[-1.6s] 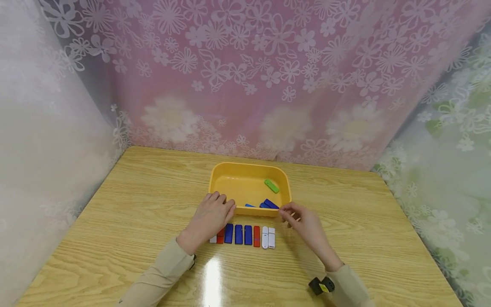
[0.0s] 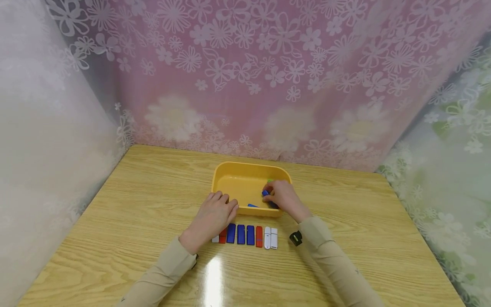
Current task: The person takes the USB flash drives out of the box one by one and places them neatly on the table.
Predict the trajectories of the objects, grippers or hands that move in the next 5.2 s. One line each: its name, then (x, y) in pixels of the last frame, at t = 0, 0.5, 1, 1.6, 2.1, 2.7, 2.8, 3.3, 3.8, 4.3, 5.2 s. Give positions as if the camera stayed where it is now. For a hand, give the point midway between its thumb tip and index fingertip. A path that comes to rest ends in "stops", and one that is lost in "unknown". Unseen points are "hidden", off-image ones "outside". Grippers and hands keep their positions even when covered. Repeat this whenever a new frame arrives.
blue rounded USB flash drive: (266, 194) (273, 186) (286, 204) (285, 236) stops
dark blue USB flash drive: (273, 206) (273, 206) (273, 206) (273, 206) (273, 206) (273, 206) (273, 206) (273, 206) (270, 200) (267, 197) (294, 197)
right hand: (268, 195) (274, 182) (289, 199) (288, 231) (288, 233) (288, 215) (288, 209) (278, 190) (273, 196) (271, 197) (297, 190)

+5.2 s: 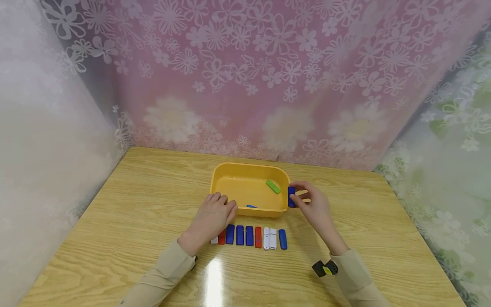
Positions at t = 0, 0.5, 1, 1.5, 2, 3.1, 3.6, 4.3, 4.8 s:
dark blue USB flash drive: (292, 197) (297, 227) (294, 238) stops
green USB flash drive: (273, 186) (273, 186) (273, 186) (273, 186) (273, 186) (264, 189) (259, 202) (269, 199) (300, 205)
right hand: (295, 190) (300, 221) (296, 232) (300, 224) (294, 198) (271, 190) (264, 202) (270, 194) (302, 198)

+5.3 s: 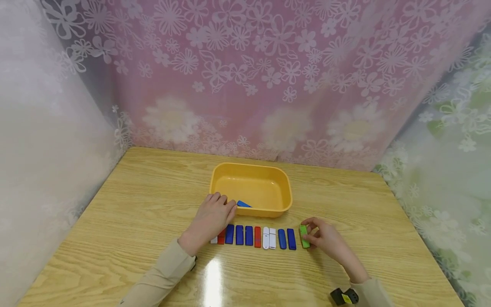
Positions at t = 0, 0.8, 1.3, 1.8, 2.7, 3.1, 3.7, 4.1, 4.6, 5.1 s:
light blue USB flash drive: (244, 205) (244, 205) (244, 205) (244, 205) (241, 204) (246, 202) (255, 198) (282, 193) (313, 221) (314, 237)
right hand: (306, 231) (305, 233) (309, 221) (288, 192) (245, 200) (246, 206) (256, 194) (283, 187) (314, 214) (316, 232)

